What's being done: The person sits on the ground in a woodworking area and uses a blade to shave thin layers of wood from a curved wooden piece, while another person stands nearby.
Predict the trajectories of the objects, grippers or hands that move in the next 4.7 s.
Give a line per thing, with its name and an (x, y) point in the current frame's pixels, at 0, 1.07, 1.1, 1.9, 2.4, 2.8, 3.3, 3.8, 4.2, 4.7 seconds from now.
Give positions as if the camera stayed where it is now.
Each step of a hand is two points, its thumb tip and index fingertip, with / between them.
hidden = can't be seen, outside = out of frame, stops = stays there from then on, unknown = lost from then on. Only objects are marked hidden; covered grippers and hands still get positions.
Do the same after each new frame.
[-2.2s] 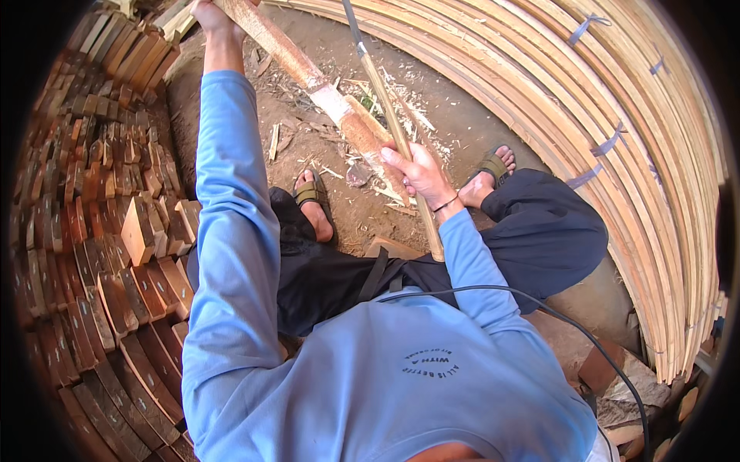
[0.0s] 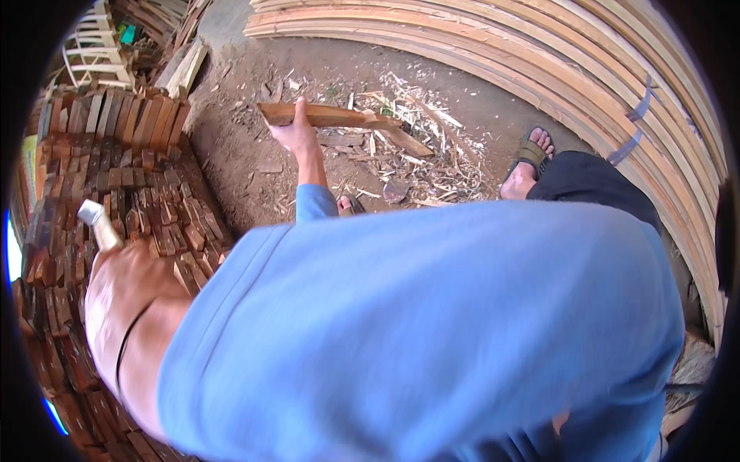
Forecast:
curved wooden piece: (332, 115) (318, 115) (321, 116) (321, 131) (325, 123) (327, 117) (322, 123) (323, 120) (323, 113) (356, 110)
long wooden-handled blade: (109, 240) (371, 95) (379, 98) (469, 124) (449, 179) (439, 192) (433, 159) (434, 195) stops
left hand: (304, 96)/(280, 100) (285, 96)/(276, 99) (283, 96)/(275, 99) (265, 123)/(266, 120) (277, 107)/(271, 108) (278, 100)/(267, 102) (277, 106)/(274, 108) (282, 103)/(270, 102) (272, 106)/(267, 108) (333, 84)/(307, 85)
right hand: (240, 225)/(225, 175) (374, 116)/(391, 98) (379, 118)/(397, 102) (458, 122)/(457, 128) (451, 195)/(454, 200) (439, 205)/(444, 202) (439, 191)/(446, 191) (436, 207)/(442, 212) (431, 201)/(437, 205) (429, 201)/(434, 207)

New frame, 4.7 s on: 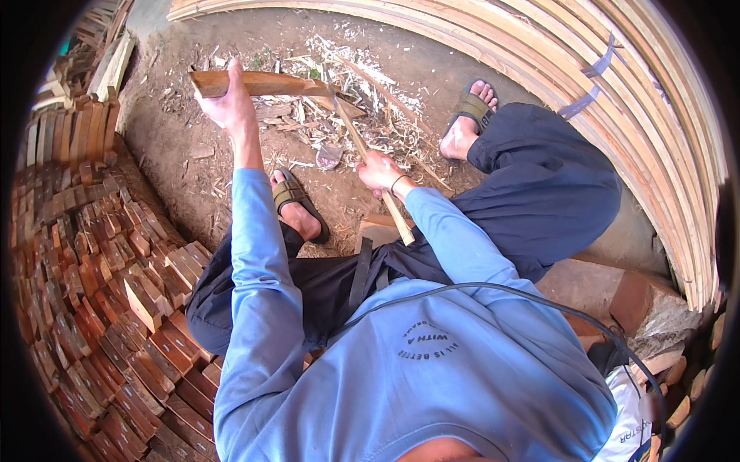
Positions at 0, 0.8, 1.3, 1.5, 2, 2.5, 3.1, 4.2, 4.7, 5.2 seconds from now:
curved wooden piece: (266, 83) (248, 96) (255, 91) (260, 88) (250, 106) (246, 115) (246, 106) stops
long wooden-handled blade: (363, 152) (391, 123) (387, 125) (376, 133) (371, 140) (367, 147) (370, 149) (368, 141) (365, 127) (372, 149)
left hand: (237, 61)/(211, 68) (196, 84)/(190, 84) (215, 76)/(200, 80) (221, 73)/(195, 78) (191, 115)/(192, 113) (185, 134)/(188, 129) (197, 109)/(195, 106) stops
right hand: (359, 165)/(365, 169) (380, 131)/(388, 137) (380, 131)/(386, 140) (378, 144)/(378, 147) (375, 156)/(381, 151) (374, 165)/(380, 159) (375, 161)/(381, 152) (375, 156)/(382, 147) (370, 149)/(378, 137) (373, 158)/(379, 155)

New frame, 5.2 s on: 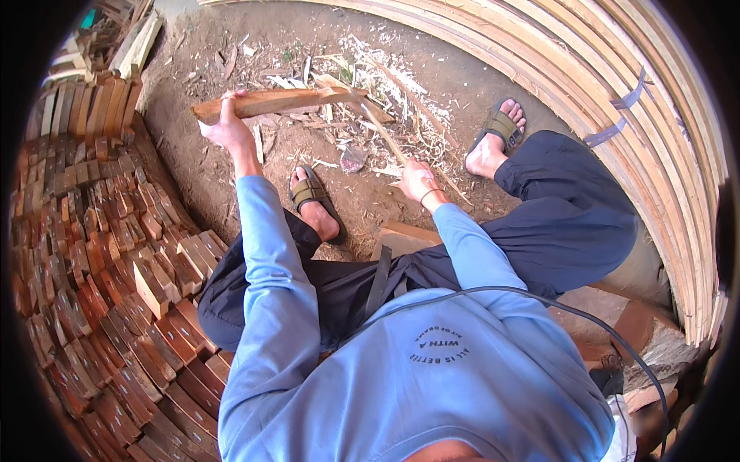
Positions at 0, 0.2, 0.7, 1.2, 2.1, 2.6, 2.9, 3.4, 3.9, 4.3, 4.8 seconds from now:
long wooden-handled blade: (399, 157) (394, 137) (394, 141) (399, 157) (396, 138) (395, 140) (394, 147) (394, 149) (394, 137) (394, 130) (395, 150)

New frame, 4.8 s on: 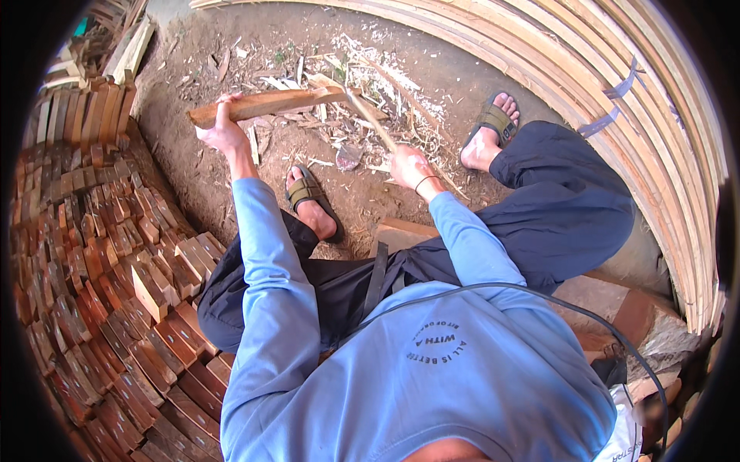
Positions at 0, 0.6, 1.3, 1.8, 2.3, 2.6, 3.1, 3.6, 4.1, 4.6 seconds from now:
long wooden-handled blade: (391, 146) (395, 155) (392, 137) (393, 152) (391, 127) (389, 129) (392, 153) (396, 155) (389, 134) (393, 151)

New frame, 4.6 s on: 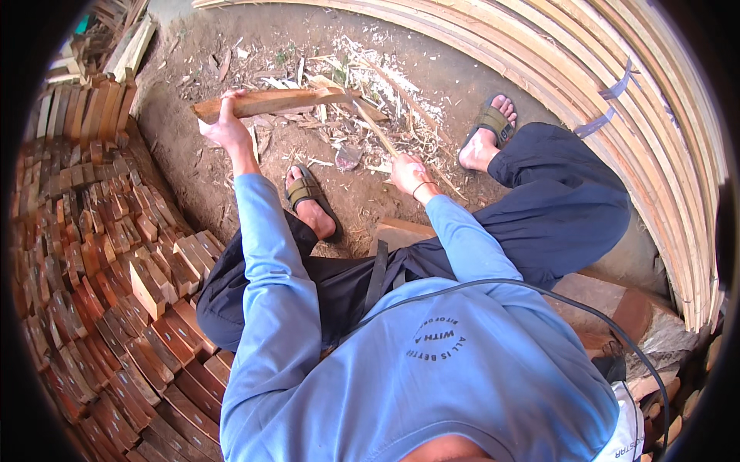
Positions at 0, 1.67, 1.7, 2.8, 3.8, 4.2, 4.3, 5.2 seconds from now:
long wooden-handled blade: (392, 151) (380, 133) (381, 133) (389, 147) (386, 136) (386, 130) (393, 150) (394, 155)
right hand: (391, 159)/(396, 156) (385, 161)/(389, 158) (385, 159)/(390, 157) (387, 156)/(393, 159) (386, 148)/(391, 151) (387, 144)/(393, 152) (389, 152)/(396, 156) (391, 157)/(397, 162)

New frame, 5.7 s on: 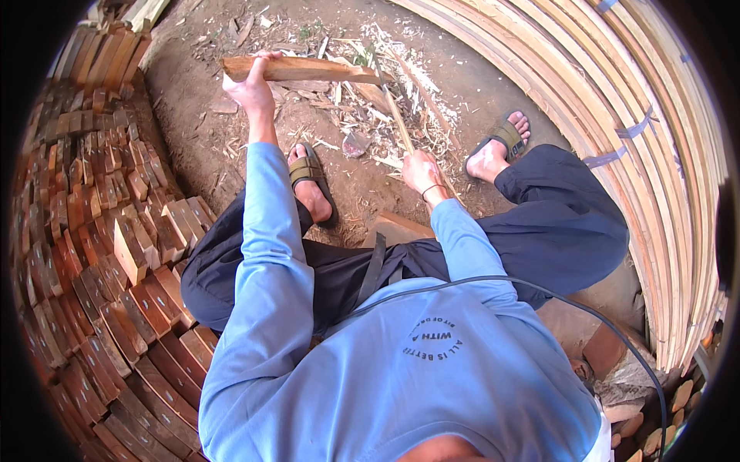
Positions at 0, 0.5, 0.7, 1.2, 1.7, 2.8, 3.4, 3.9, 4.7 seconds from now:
curved wooden piece: (306, 69) (302, 75) (298, 86) (291, 103) (297, 94) (297, 80) stops
long wooden-handled blade: (406, 141) (412, 133) (430, 133) (408, 141) (415, 141) (404, 151) (400, 136) (396, 137) (398, 151)
left hand: (263, 57)/(263, 53) (247, 66)/(236, 62) (225, 92)/(218, 88) (213, 122)/(215, 117) (220, 110)/(213, 108) (226, 74)/(230, 74) (227, 73)/(231, 76) (226, 78)/(227, 81) (225, 81)/(220, 89)
right hand: (406, 156)/(412, 164) (407, 139)/(412, 150) (424, 140)/(428, 152) (405, 150)/(413, 156) (412, 154)/(421, 157) (401, 152)/(407, 158) (399, 155)/(404, 157) (394, 159)/(401, 152) (394, 165)/(397, 165)

